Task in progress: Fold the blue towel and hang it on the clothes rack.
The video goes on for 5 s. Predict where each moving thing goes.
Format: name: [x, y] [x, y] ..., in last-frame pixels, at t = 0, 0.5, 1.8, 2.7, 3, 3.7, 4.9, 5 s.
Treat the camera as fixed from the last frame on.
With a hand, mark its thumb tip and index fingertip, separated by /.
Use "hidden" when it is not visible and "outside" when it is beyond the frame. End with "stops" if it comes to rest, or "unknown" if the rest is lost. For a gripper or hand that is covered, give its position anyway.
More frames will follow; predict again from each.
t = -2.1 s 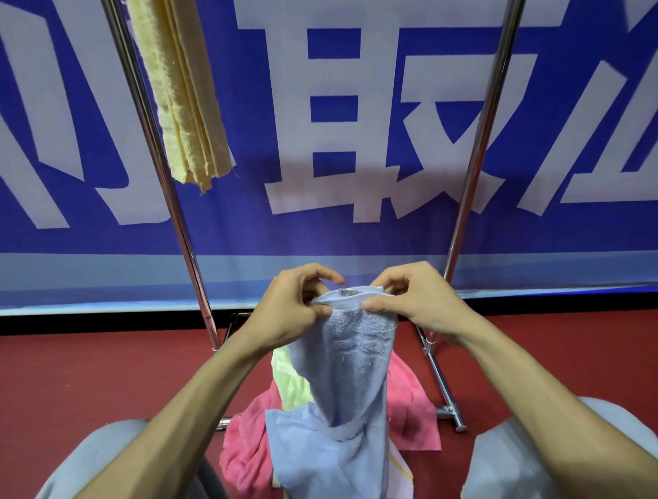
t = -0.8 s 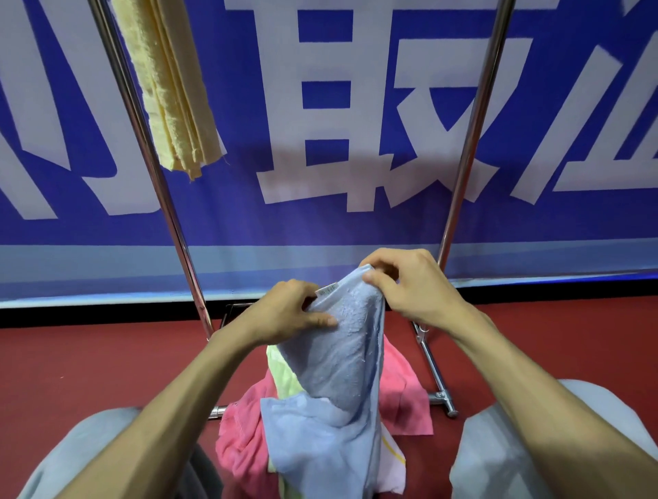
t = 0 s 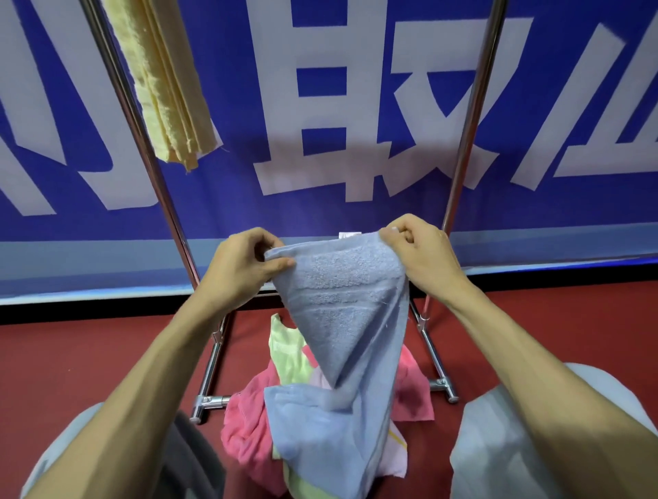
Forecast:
light blue towel: [344, 355] [332, 316] [339, 105] [336, 319] [332, 321] [328, 339] [344, 331] [347, 331]
left hand: [295, 260]/[282, 256] [274, 143]/[277, 157] outside [284, 241]/[293, 247] [282, 234]/[289, 242] [311, 258]/[313, 258] [338, 272]/[312, 222] [342, 270]/[336, 245]
right hand: [382, 228]/[386, 243] [398, 145]/[398, 162] outside [371, 227]/[367, 244] [367, 226]/[360, 238] [345, 257]/[337, 261] [353, 248]/[345, 248] [359, 246]/[349, 247]

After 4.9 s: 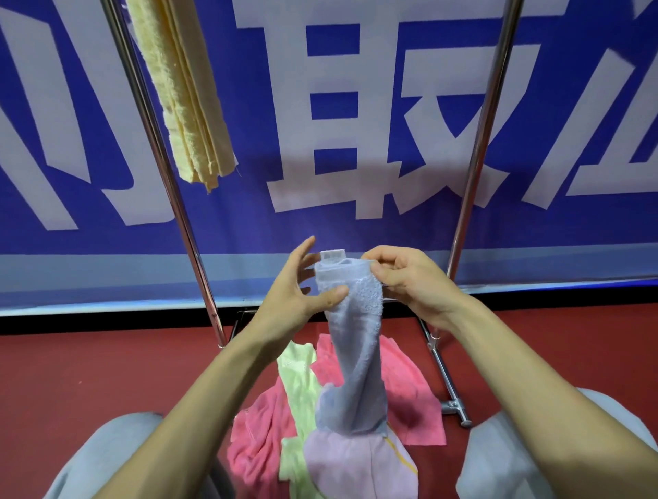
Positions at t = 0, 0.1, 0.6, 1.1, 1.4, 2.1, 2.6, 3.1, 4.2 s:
light blue towel: [355, 352] [358, 353] [355, 337] [358, 274] [343, 217] [357, 187] [348, 187] [367, 198] [378, 187]
left hand: [350, 293]/[324, 242] [354, 291]/[348, 266] [338, 253]/[348, 253] [332, 41]/[346, 61] outside outside outside [242, 8]/[333, 70] outside
right hand: [364, 269]/[356, 269] [370, 267]/[361, 268] [375, 234]/[368, 230] [401, 15]/[395, 10] outside outside [370, 3]/[361, 50] outside outside/[370, 58]

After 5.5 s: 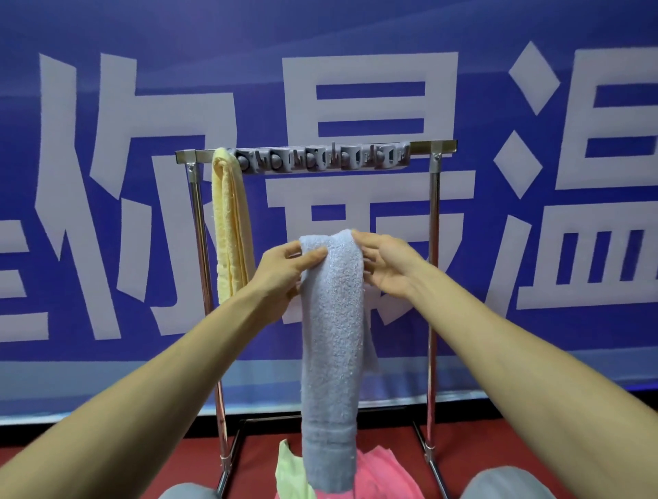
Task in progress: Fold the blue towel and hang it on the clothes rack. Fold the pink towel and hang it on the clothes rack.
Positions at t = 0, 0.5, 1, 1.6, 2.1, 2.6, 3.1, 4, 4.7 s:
light blue towel: [333, 345] [319, 348] [315, 325] [319, 323] [299, 288] [270, 231] [262, 239] [259, 250] [259, 250]
left hand: [328, 251]/[330, 248] [317, 262]/[317, 255] [331, 252]/[340, 253] [308, 221]/[308, 223] [288, 221]/[297, 227] [259, 154]/[253, 153] [246, 155]/[248, 164] [252, 232]/[262, 231] [332, 436]/[338, 439]
right hand: [347, 237]/[340, 242] [340, 260]/[350, 244] [351, 230]/[351, 244] [319, 220]/[303, 227] [304, 179]/[298, 185] [273, 129]/[272, 135] [267, 157]/[269, 168] [311, 234]/[305, 234] [366, 405]/[361, 406]

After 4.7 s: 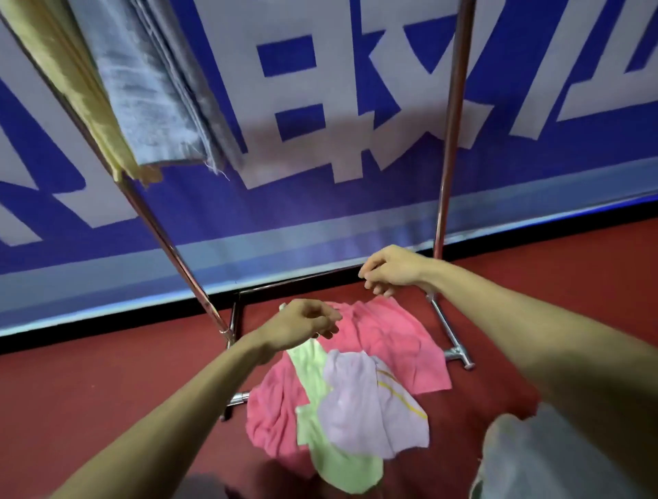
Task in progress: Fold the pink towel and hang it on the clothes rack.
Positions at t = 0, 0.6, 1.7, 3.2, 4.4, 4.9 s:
pale pink towel with stripes: [370, 404] [367, 402] [325, 342] [361, 362] [347, 339] [348, 356]
left hand: [330, 320]/[339, 322] [325, 359]/[331, 362] [306, 303]/[312, 269] [326, 292]/[327, 283] [315, 295]/[326, 268] [325, 282]/[328, 278]
right hand: [369, 276]/[362, 278] [370, 356]/[380, 361] [311, 251]/[311, 252] [353, 234]/[348, 235] [346, 250]/[351, 251] [352, 253]/[369, 254]

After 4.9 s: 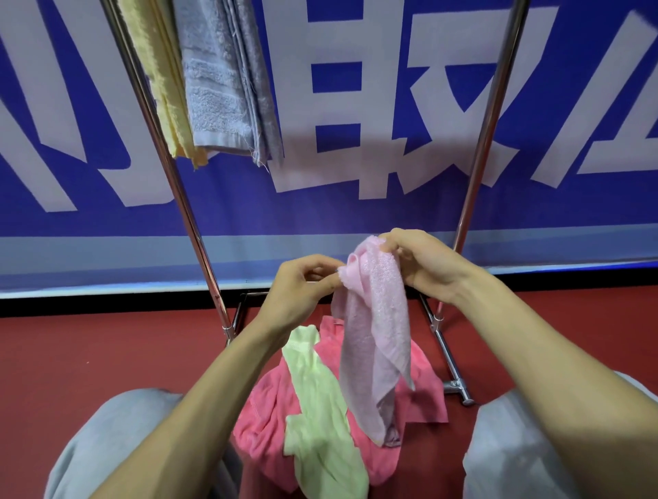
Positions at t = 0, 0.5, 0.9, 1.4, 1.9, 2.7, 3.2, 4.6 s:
pale pink towel with stripes: [374, 334] [341, 366] [345, 362] [359, 345] [364, 339] [317, 351] [330, 357] [351, 369]
left hand: [348, 277]/[352, 273] [339, 274]/[335, 280] [344, 275]/[338, 280] [324, 273]/[322, 282] [315, 252]/[319, 265] [227, 232]/[228, 236] [294, 255]/[299, 254] [334, 289]/[343, 265]
right hand: [378, 252]/[396, 255] [365, 262]/[366, 282] [355, 271]/[358, 281] [374, 248]/[372, 252] [380, 250]/[379, 252] [391, 336]/[387, 338] [351, 257]/[349, 263] [345, 271]/[345, 275]

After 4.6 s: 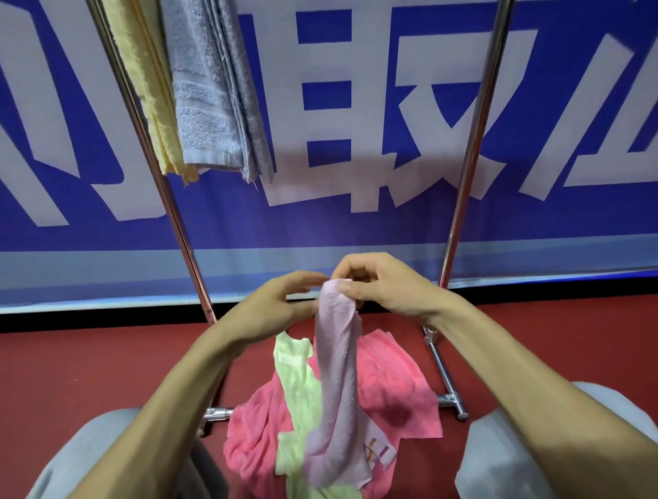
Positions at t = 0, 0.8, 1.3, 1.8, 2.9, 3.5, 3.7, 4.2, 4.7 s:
pale pink towel with stripes: [339, 386] [349, 356] [347, 362] [344, 360] [365, 172] [365, 47] [356, 52] [325, 217] [335, 351]
left hand: [322, 304]/[331, 280] [292, 287]/[293, 285] [295, 321]/[288, 323] [294, 308]/[298, 307] outside outside outside outside/[250, 2] [287, 253]/[298, 259]
right hand: [333, 286]/[332, 290] [381, 250]/[371, 247] [380, 259]/[370, 259] [381, 253]/[371, 249] outside outside outside outside [380, 238]/[373, 234]

